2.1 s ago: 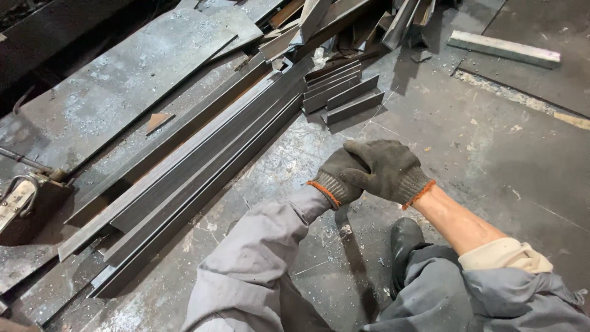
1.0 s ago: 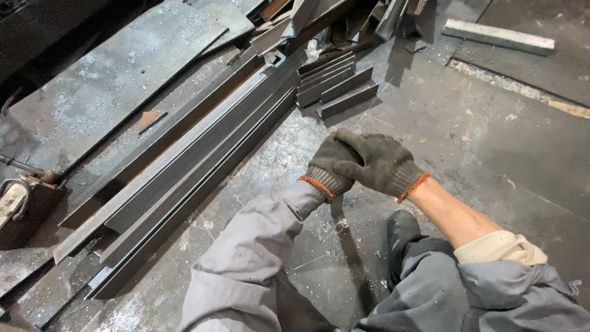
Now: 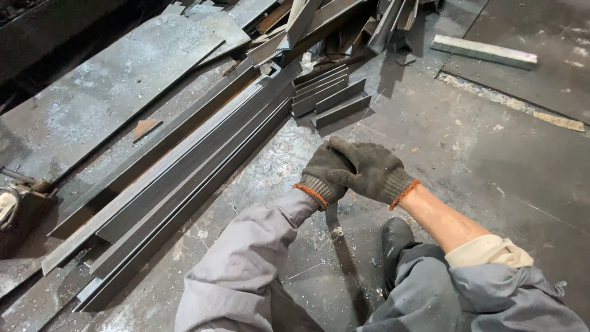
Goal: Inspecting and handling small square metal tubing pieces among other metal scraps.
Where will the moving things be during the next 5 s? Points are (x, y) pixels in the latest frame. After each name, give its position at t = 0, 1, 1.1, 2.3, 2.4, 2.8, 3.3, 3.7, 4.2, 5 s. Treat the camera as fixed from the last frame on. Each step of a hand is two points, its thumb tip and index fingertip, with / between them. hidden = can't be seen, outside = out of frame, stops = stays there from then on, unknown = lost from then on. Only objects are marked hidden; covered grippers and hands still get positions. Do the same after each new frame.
left hand: (349, 172)/(348, 166) (349, 170)/(349, 163) (349, 171)/(348, 163) (350, 169)/(349, 163) (349, 170)/(348, 165) (349, 169)/(349, 160) (355, 167)/(359, 138) (352, 166)/(353, 153) (348, 187)/(345, 186) (357, 197)/(352, 196)
right hand: (326, 179)/(329, 141) (327, 178)/(330, 139) (326, 178)/(329, 141) (324, 178)/(328, 141) (324, 179)/(327, 140) (323, 178)/(327, 141) (325, 179)/(332, 133) (326, 182)/(333, 138) (327, 180)/(334, 144) (330, 184)/(338, 155)

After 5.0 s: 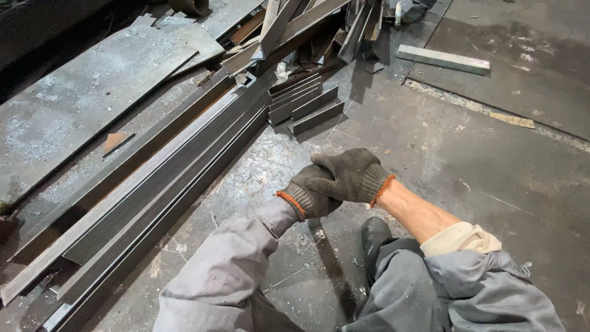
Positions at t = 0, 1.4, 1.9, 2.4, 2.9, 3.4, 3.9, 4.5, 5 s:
short square metal tube: (315, 224) (311, 218) (303, 207) (277, 205) (256, 220) (276, 224) stops
left hand: (335, 198)/(330, 197) (328, 182)/(323, 179) (312, 176)/(296, 171) (258, 200)/(245, 190) (214, 225)/(213, 219) (301, 196)/(292, 189) (296, 159)/(288, 172) (295, 145)/(291, 157) (292, 138)/(291, 145)
right hand: (309, 186)/(315, 158) (307, 182)/(311, 144) (324, 165)/(322, 149) (343, 169)/(321, 156) (335, 189)/(323, 174) (287, 182)/(280, 166) (317, 140)/(296, 136) (327, 145)/(289, 143) (331, 136)/(283, 133)

